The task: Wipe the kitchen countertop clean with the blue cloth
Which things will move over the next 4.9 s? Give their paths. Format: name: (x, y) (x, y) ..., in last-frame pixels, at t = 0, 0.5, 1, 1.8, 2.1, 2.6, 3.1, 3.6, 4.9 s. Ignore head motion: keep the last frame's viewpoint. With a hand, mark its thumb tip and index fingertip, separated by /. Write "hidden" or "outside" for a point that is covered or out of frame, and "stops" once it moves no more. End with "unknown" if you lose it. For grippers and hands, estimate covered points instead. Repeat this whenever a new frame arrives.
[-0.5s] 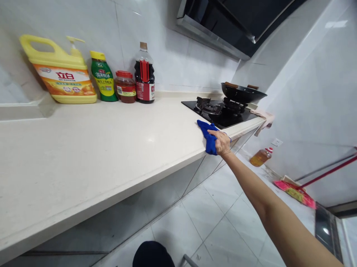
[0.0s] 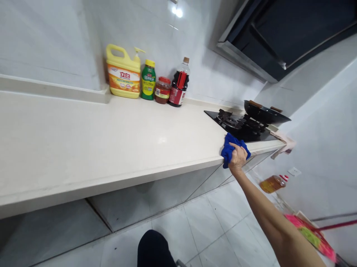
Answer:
blue cloth: (234, 150) (169, 159) (104, 167) (102, 124) (104, 127) (108, 153) (110, 156) (113, 156) (174, 130)
right hand: (235, 151)/(229, 144) (162, 163)/(159, 151) (74, 174)/(82, 152) (81, 127)/(81, 119) (81, 130)/(85, 120) (76, 163)/(80, 144) (77, 169)/(79, 149) (83, 156)/(95, 138) (165, 125)/(167, 121)

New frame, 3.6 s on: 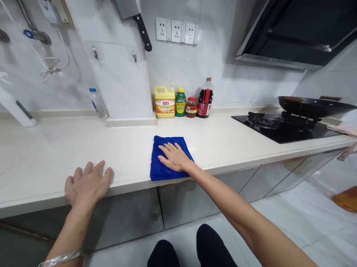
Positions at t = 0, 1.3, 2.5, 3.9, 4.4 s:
blue cloth: (171, 158) (206, 136) (159, 149) (147, 153) (146, 151)
left hand: (110, 168)/(102, 164) (148, 155)/(142, 148) (144, 152)/(148, 149) (120, 152)/(117, 159) (119, 157)/(117, 156)
right hand: (158, 158)/(159, 147) (199, 133)/(199, 129) (196, 141)/(191, 137) (195, 146)/(188, 142) (175, 160)/(171, 157)

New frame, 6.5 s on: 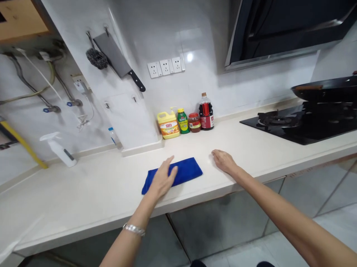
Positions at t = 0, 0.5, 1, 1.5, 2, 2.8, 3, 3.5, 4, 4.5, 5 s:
blue cloth: (172, 174) (171, 177) (83, 208) (93, 189) (137, 160) (172, 165) (181, 168) (175, 176) (168, 185) (141, 193) (78, 217)
left hand: (175, 168)/(173, 158) (188, 177)/(184, 168) (107, 200)/(109, 189) (117, 178)/(113, 174) (152, 157)/(150, 153) (189, 165)/(186, 157) (200, 169)/(195, 161) unknown
right hand: (215, 156)/(211, 154) (218, 157)/(213, 155) (218, 158)/(213, 156) (216, 159)/(213, 157) (216, 159)/(212, 158) (215, 157)/(211, 156) (215, 157)/(211, 156) (217, 155)/(213, 154) (218, 155)/(213, 154) (219, 159)/(215, 157) (221, 159)/(218, 157)

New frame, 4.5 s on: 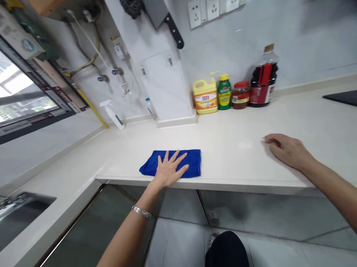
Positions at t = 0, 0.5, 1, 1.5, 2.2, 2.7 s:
blue cloth: (172, 163) (125, 168) (113, 169) (175, 161) (228, 148) (192, 134)
left hand: (189, 166)/(186, 154) (138, 168)/(140, 158) (128, 166)/(129, 157) (188, 165)/(188, 154) (249, 152)/(240, 140) (208, 133)/(203, 128)
right hand: (271, 145)/(265, 142) (274, 146)/(269, 142) (268, 146)/(262, 142) (266, 145)/(258, 142) (279, 142)/(269, 138) (280, 143)/(269, 139)

